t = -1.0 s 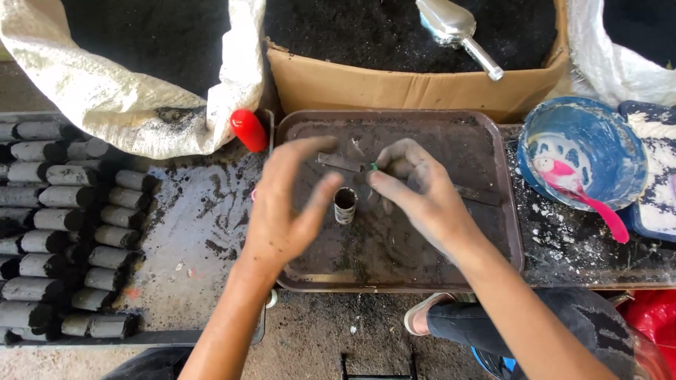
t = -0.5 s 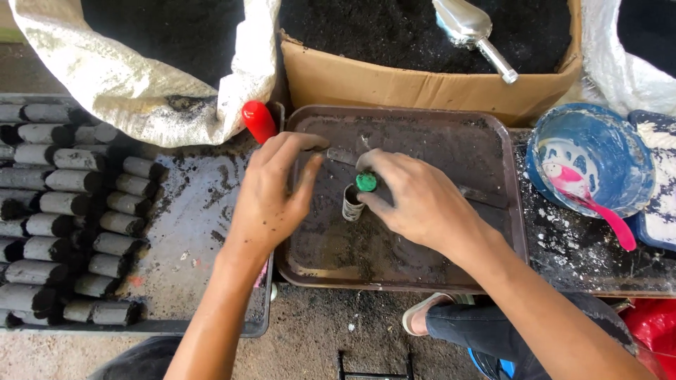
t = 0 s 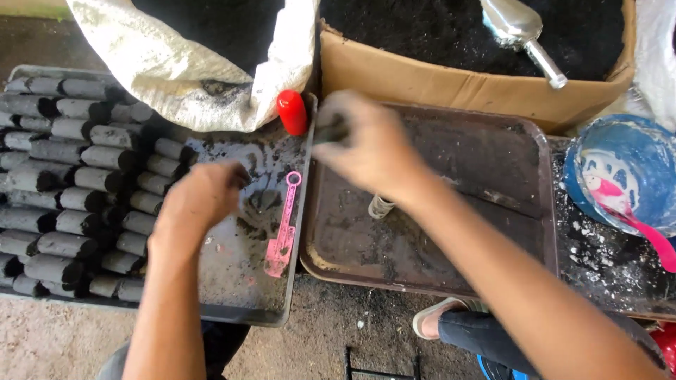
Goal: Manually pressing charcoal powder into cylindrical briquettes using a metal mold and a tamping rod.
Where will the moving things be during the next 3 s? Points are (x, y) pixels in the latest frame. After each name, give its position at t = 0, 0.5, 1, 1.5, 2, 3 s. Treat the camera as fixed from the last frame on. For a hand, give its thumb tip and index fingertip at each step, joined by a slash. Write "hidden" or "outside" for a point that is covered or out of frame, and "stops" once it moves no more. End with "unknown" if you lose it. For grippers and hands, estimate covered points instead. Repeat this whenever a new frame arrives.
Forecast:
small green cap: (332, 129) (263, 193) (221, 233) (221, 233) hidden hidden
pink measuring spoon: (284, 225) (284, 225) (240, 209) (230, 212) (243, 214) (194, 197)
left hand: (230, 186)/(243, 182) (218, 198)/(227, 183) (224, 200)/(221, 189) (232, 209)/(222, 194) (239, 191)/(213, 167) (194, 173)/(177, 168)
right hand: (317, 152)/(322, 129) (287, 213)/(275, 203) (252, 187)/(240, 181) (282, 213)/(286, 209) (282, 222)/(270, 214) (281, 250)/(267, 252)

